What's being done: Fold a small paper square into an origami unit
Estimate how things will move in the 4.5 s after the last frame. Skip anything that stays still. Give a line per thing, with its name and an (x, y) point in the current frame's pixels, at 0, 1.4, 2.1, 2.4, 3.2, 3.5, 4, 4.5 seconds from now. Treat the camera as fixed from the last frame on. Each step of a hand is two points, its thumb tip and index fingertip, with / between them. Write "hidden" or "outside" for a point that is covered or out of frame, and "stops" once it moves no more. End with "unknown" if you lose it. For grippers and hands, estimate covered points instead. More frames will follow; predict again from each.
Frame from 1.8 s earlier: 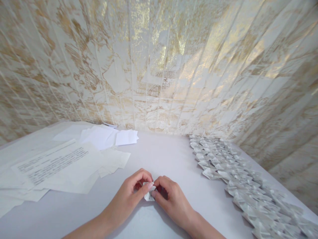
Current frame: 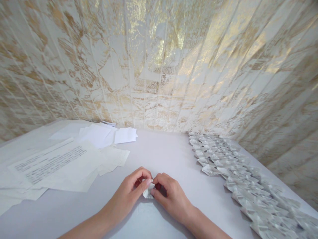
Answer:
folded printed paper origami unit: (149, 191) (149, 180) (151, 178) (153, 176) (151, 176) (151, 177) (151, 173) (154, 176)
left hand: (152, 178)/(151, 185) (149, 179)/(146, 174) (144, 170)/(146, 169) (147, 176)/(148, 172) (147, 178)/(142, 184) (146, 176)/(142, 176) (142, 169)/(144, 173) (149, 177)/(152, 177)
right hand: (154, 191)/(152, 191) (157, 185)/(156, 185) (156, 180)/(156, 188) (156, 180)/(154, 177) (157, 178)/(161, 182) (159, 178)/(163, 182) (163, 172)/(161, 174) (165, 174)/(161, 170)

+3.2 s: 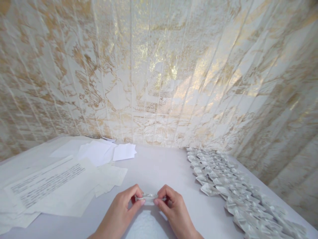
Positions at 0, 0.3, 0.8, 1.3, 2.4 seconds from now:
folded printed paper origami unit: (149, 197) (150, 198) (149, 194) (152, 197) (146, 213)
left hand: (145, 199)/(140, 207) (144, 197)/(140, 197) (140, 189)/(142, 193) (147, 198)/(150, 197) (141, 210)/(151, 197)
right hand: (155, 200)/(159, 204) (157, 199)/(161, 203) (162, 192)/(159, 194) (164, 194)/(159, 189) (152, 209)/(150, 213)

